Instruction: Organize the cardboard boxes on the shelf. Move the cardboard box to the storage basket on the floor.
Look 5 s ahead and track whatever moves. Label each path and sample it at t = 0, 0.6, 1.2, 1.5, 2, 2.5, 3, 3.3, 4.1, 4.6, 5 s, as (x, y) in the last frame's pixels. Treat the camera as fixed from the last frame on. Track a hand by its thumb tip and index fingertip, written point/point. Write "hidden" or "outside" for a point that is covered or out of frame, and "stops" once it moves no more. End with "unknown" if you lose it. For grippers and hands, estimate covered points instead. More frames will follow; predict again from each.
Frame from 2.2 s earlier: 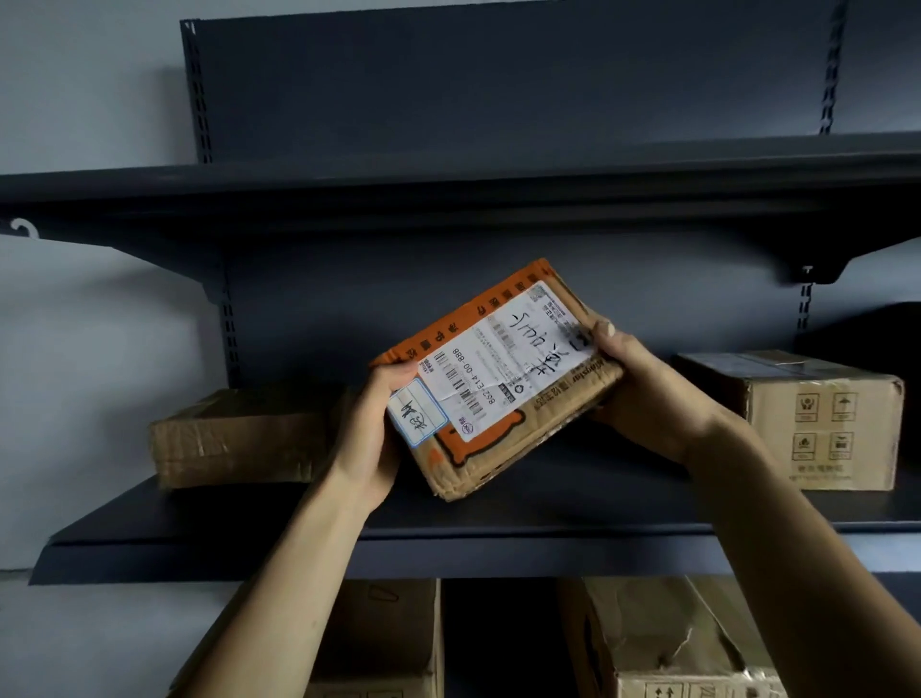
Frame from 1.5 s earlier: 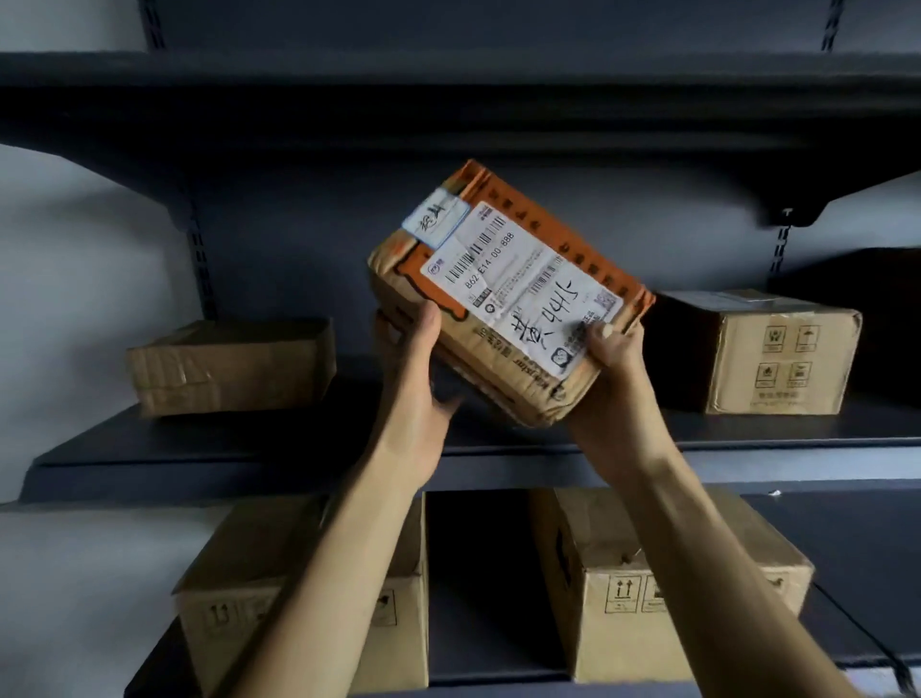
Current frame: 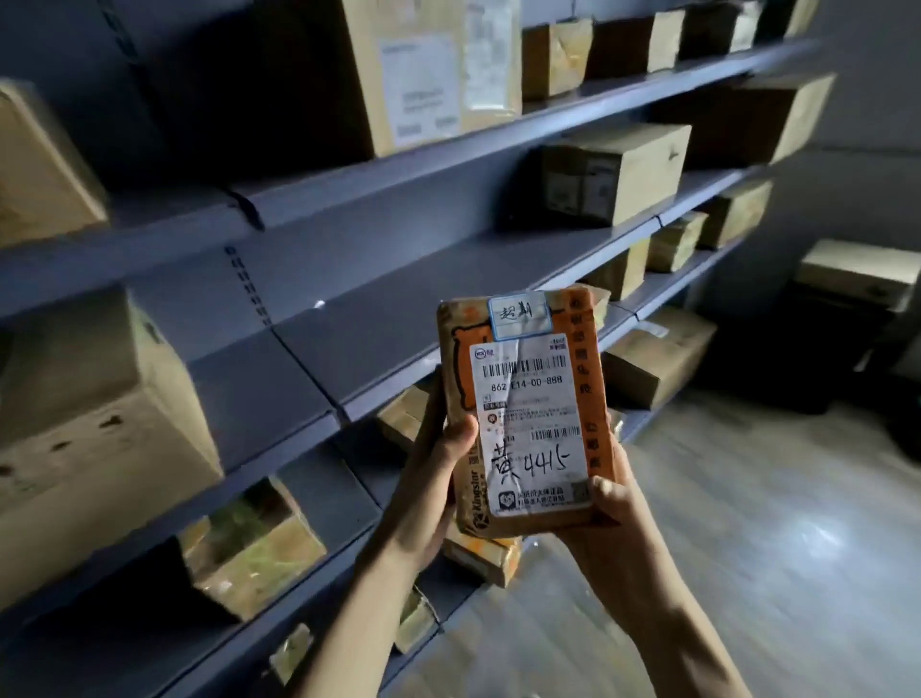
small orange-printed cardboard box: (527, 410) (694, 450) (821, 365) (842, 356) (855, 290) (845, 281) (836, 257) (824, 261) stops
left hand: (497, 412)/(484, 376) (667, 415)/(665, 413) (836, 320)/(830, 322) (861, 301)/(843, 313) (857, 231)/(852, 251) (873, 219)/(854, 244) (887, 204)/(841, 213) (874, 226)/(833, 212) (866, 227)/(828, 227) (844, 237)/(823, 249) (830, 266)/(814, 275)
right hand: (568, 472)/(548, 405) (716, 419)/(709, 420) (891, 319)/(868, 324) (909, 301)/(888, 314) (892, 242)/(890, 257) (898, 226)/(881, 245) (898, 225)/(889, 227) (883, 222)/(879, 232) (889, 223)/(882, 224) (851, 238)/(843, 240) (843, 253)/(831, 258)

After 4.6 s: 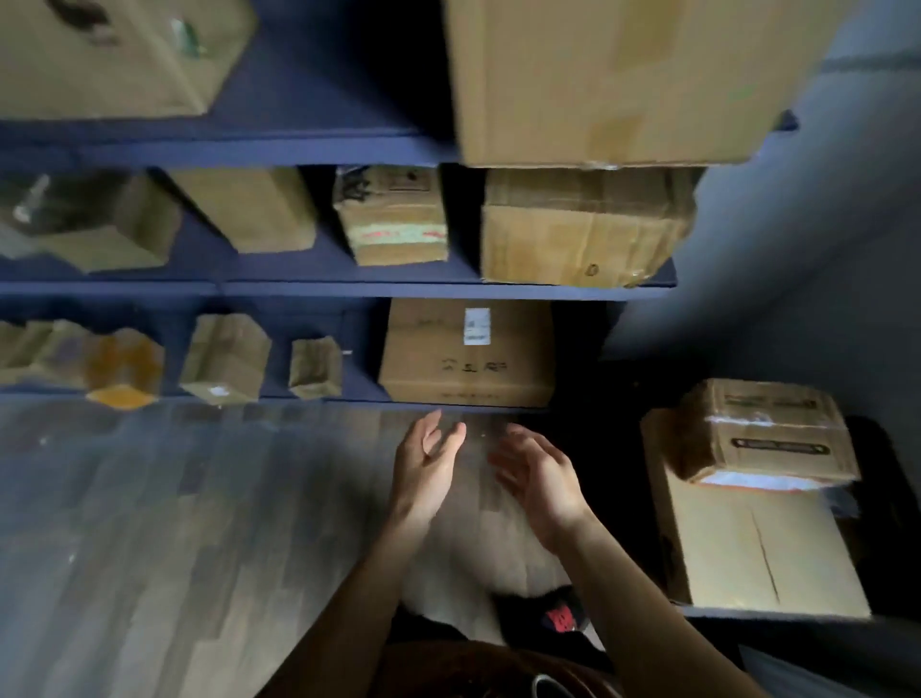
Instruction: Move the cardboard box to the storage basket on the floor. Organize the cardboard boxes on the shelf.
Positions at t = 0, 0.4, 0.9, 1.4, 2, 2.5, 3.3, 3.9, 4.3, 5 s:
left hand: (461, 426)/(441, 411) (127, 426)/(138, 416) outside outside outside outside outside outside outside outside
right hand: (513, 441)/(503, 431) (156, 428)/(154, 418) outside outside outside outside outside outside outside outside

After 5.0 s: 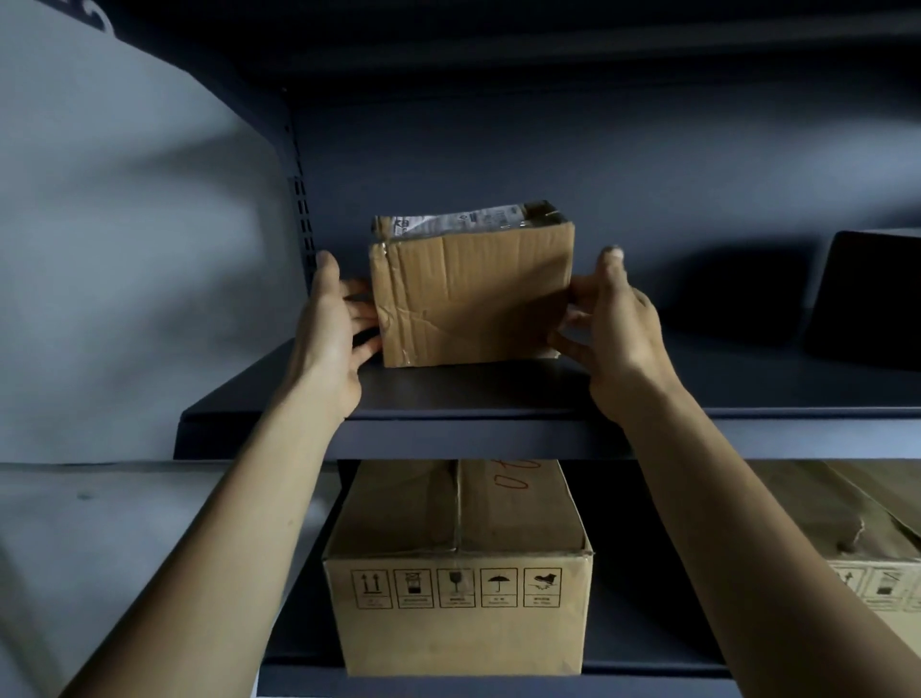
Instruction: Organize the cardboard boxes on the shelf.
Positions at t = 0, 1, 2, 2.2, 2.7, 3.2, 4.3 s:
small brown box with shipping label: (471, 288) (470, 306) (440, 326) (444, 332) stops
PICO cardboard box marked 06 in red: (458, 568) (458, 568) (458, 568) (458, 568) (458, 568) (463, 531) (472, 548)
left hand: (325, 254)/(382, 276) (395, 306)/(394, 286) (349, 264)/(336, 281) (348, 268)/(334, 274) (346, 565)/(349, 535) (363, 545)/(363, 524) (328, 473)/(347, 482)
right hand: (607, 254)/(561, 297) (562, 290)/(563, 287) (524, 317)/(535, 295) (539, 312)/(548, 292) (576, 574)/(572, 545) (559, 548)/(549, 522) (483, 674)/(544, 543)

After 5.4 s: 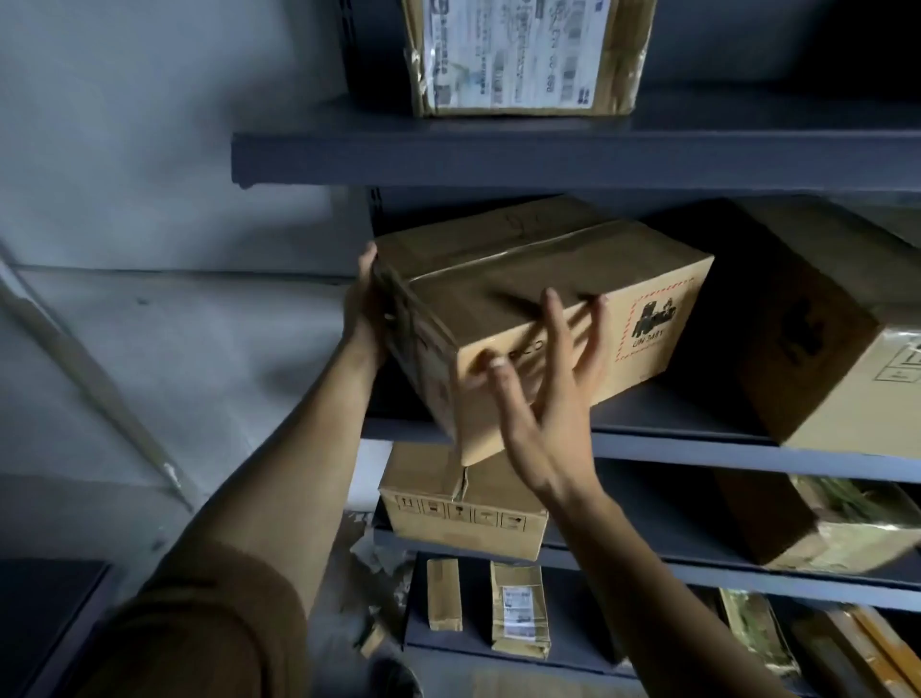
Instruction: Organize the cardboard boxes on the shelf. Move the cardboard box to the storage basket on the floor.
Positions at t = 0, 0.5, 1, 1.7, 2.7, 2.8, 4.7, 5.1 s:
PICO cardboard box marked 06 in red: (532, 319) (525, 344) (530, 348) (587, 353) (554, 385) hidden hidden hidden
left hand: (380, 242)/(418, 265) (395, 319)/(391, 355) (371, 334)/(409, 372) (454, 270)/(470, 294) (361, 283)/(420, 292) unknown
right hand: (495, 358)/(547, 292) (670, 307)/(642, 272) (685, 312)/(636, 300) (764, 377)/(715, 368) (733, 454)/(685, 459) unknown

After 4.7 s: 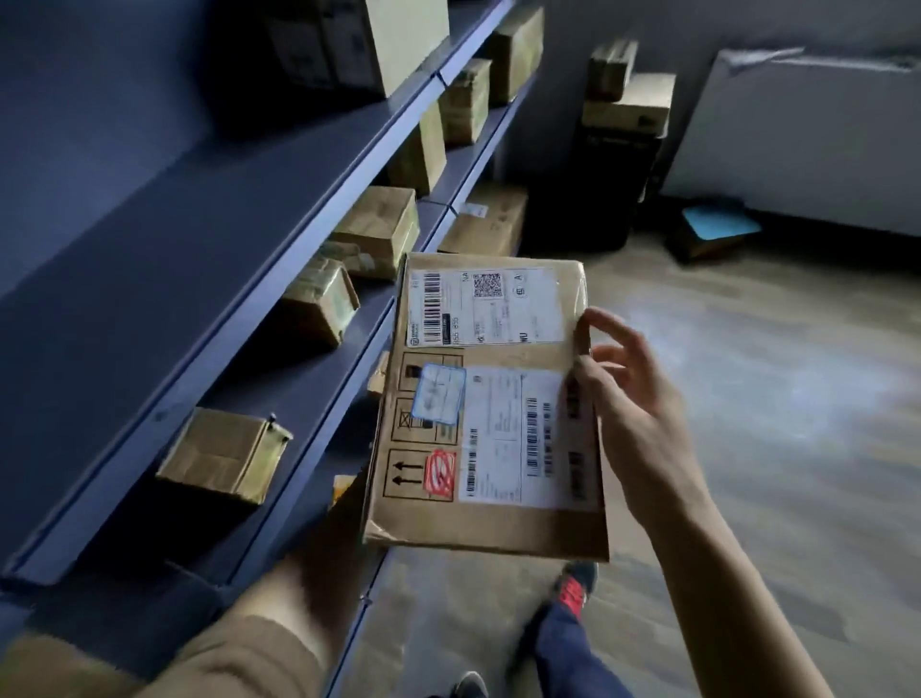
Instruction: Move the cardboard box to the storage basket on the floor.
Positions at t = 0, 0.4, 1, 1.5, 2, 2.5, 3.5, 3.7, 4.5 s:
PICO cardboard box marked 06 in red: hidden hidden (645, 128) (658, 80) (687, 25) outside (652, 38) (651, 49) (645, 61)

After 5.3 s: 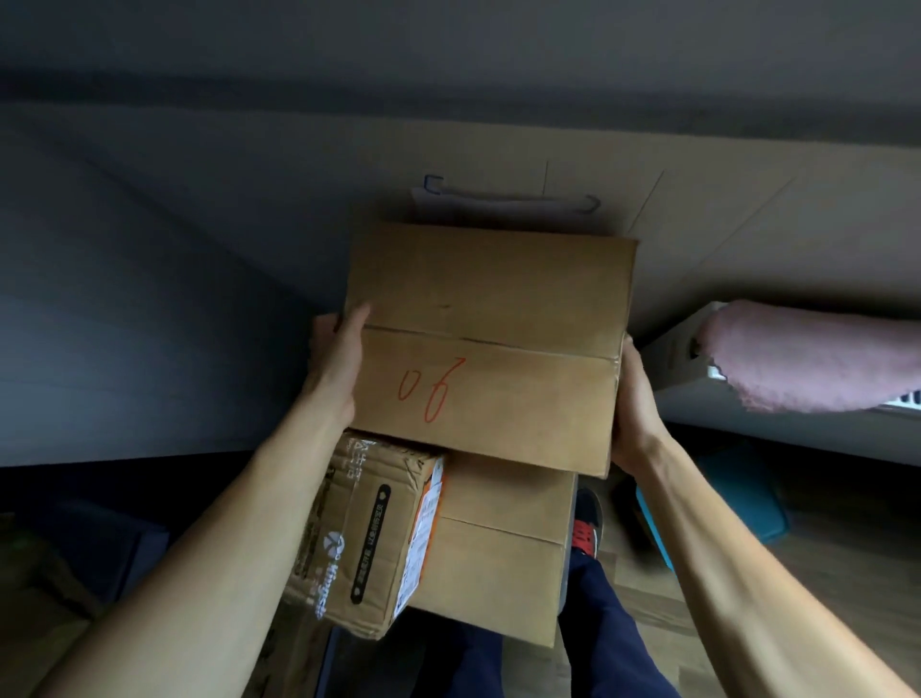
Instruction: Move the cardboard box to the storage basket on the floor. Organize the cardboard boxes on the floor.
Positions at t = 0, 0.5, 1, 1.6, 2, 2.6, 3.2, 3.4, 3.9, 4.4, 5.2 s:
small orange-printed cardboard box: (367, 533) (367, 533) (367, 533) (367, 533) (367, 533) (367, 533) (338, 562) (344, 556) (383, 552) (354, 541) (327, 515)
PICO cardboard box marked 06 in red: (486, 345) (421, 350) (340, 226) (460, 307) (459, 336) (435, 311) (438, 321) stops
light tan cardboard box: (497, 540) (497, 540) (497, 540) (497, 540) (497, 540) (497, 540) (478, 522) (476, 519) (484, 528) (469, 531) (450, 598)
left hand: (362, 294)/(363, 319) (239, 308)/(291, 320) (258, 313)/(307, 308) (368, 357)/(377, 350) (375, 300)/(406, 334) (356, 311)/(366, 316) (297, 571)/(342, 543) (311, 554)/(342, 536) (337, 543)/(365, 545) (296, 535)/(331, 538) (280, 525)/(324, 521)
right hand: (614, 333)/(560, 350) (522, 307)/(547, 244) (230, 231)/(329, 5) (363, 314)/(384, 185) (465, 329)/(477, 256) (496, 339)/(523, 301) (571, 568)/(555, 559) (549, 560)/(542, 555) (561, 570)/(552, 559) (548, 557)/(532, 532) (352, 663)/(367, 566)

